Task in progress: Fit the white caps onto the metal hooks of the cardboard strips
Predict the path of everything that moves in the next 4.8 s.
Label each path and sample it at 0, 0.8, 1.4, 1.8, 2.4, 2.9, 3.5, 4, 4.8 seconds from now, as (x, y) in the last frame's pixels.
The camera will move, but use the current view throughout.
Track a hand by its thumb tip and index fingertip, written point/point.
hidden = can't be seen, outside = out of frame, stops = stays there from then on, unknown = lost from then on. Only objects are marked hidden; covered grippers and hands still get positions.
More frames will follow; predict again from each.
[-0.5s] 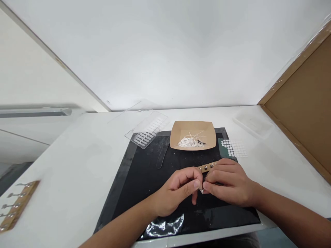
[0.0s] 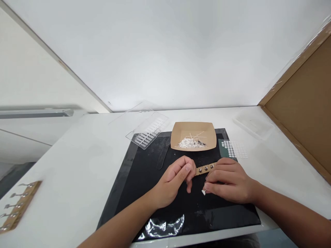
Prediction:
small metal peg: (204, 192) (209, 177) (209, 172) (209, 171) (208, 166) (207, 164) (210, 162) (217, 163) (218, 164)
left hand: (191, 164)/(189, 176) (184, 160)/(187, 171) (164, 149)/(168, 163) (170, 147)/(171, 150) (173, 144)/(174, 146) (173, 141)/(174, 141) (184, 158)/(183, 162) (195, 178)/(193, 174) (195, 176)/(194, 169)
right hand: (207, 186)/(208, 193) (210, 174)/(212, 178) (210, 172)/(213, 173) (211, 169)/(214, 172) (211, 165)/(212, 167) (209, 166)/(208, 165) (213, 163)/(211, 164) (219, 164)/(218, 166) (220, 163)/(220, 166)

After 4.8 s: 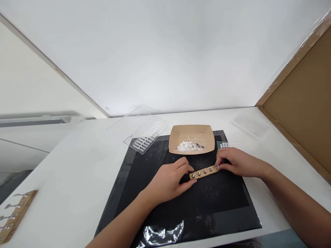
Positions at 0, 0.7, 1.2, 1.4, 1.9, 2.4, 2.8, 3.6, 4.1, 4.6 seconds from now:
right hand: (218, 166)/(219, 169) (217, 170)/(217, 169) (212, 172)/(212, 170) (212, 172)/(212, 171) (206, 174)/(205, 172) (198, 177)/(201, 172) (199, 173)/(202, 173) (211, 160)/(208, 155) (222, 142)/(220, 141) (233, 135)/(231, 134)

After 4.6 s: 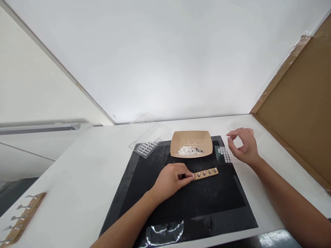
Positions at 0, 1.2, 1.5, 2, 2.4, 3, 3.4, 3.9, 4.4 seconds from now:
tiny white cap: hidden hidden hidden (218, 151) (199, 174) (197, 176) stops
left hand: (194, 177)/(194, 178) (198, 190)/(190, 176) (198, 192)/(192, 176) (195, 182)/(192, 173) (200, 184)/(199, 177) (196, 178)/(198, 179) stops
right hand: (229, 139)/(227, 138) (219, 151)/(221, 154) (220, 150)/(223, 155) (220, 150)/(221, 152) (201, 173)/(203, 177) (198, 175)/(200, 178) (200, 177)/(198, 178) (198, 177)/(199, 178) (200, 178)/(200, 179)

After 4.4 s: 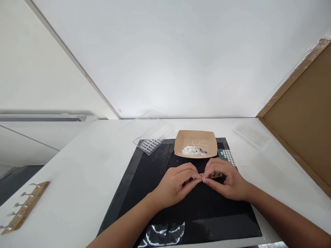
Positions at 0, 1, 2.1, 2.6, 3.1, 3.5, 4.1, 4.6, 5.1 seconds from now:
tan strip with metal pegs: (210, 176) (210, 176) (199, 176) (197, 177) stops
tiny white cap: (202, 180) (203, 180) (198, 176) stops
left hand: (199, 180)/(202, 180) (200, 182)/(203, 181) (197, 181)/(195, 177) (197, 179)/(195, 181) stops
right hand: (204, 180)/(204, 181) (206, 179)/(206, 183) (203, 175)/(202, 178) (201, 175)/(200, 178) (201, 175)/(199, 177) (200, 175)/(199, 178) (200, 175)/(200, 178) (200, 178)/(200, 181) (199, 178)/(199, 177)

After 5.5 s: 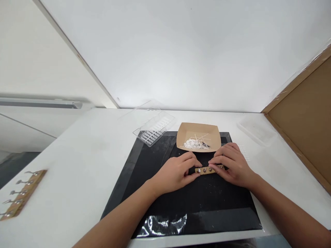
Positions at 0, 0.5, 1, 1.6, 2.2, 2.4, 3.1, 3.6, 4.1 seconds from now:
right hand: (211, 164)/(212, 165) (220, 155)/(220, 157) (225, 148)/(224, 150) (230, 144)/(227, 143) (227, 148)/(225, 146) (227, 149)/(224, 147) (226, 147)/(229, 154) (227, 147)/(227, 152) (230, 148)/(229, 149)

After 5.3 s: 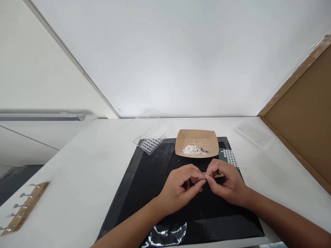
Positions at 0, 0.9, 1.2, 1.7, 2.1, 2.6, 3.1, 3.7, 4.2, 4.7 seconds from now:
tiny white cap: (205, 177) (205, 178) (205, 178) (206, 173) (206, 171) (221, 154) (217, 167) (217, 170) stops
left hand: (203, 182)/(206, 182) (203, 181)/(206, 182) (202, 181)/(206, 180) (203, 178)/(202, 171) (203, 177)/(203, 177) (205, 175)/(205, 170) (213, 176)/(214, 170) (217, 174)/(217, 174) (216, 174)/(215, 178) (216, 174)/(215, 178)
right hand: (206, 177)/(208, 181) (207, 179)/(208, 181) (208, 177)/(210, 181) (208, 172)/(209, 174) (209, 170)/(210, 172) (224, 156)/(224, 157) (219, 167)/(220, 169) (220, 169)/(221, 171) (220, 171)/(220, 173) (219, 172)/(220, 174)

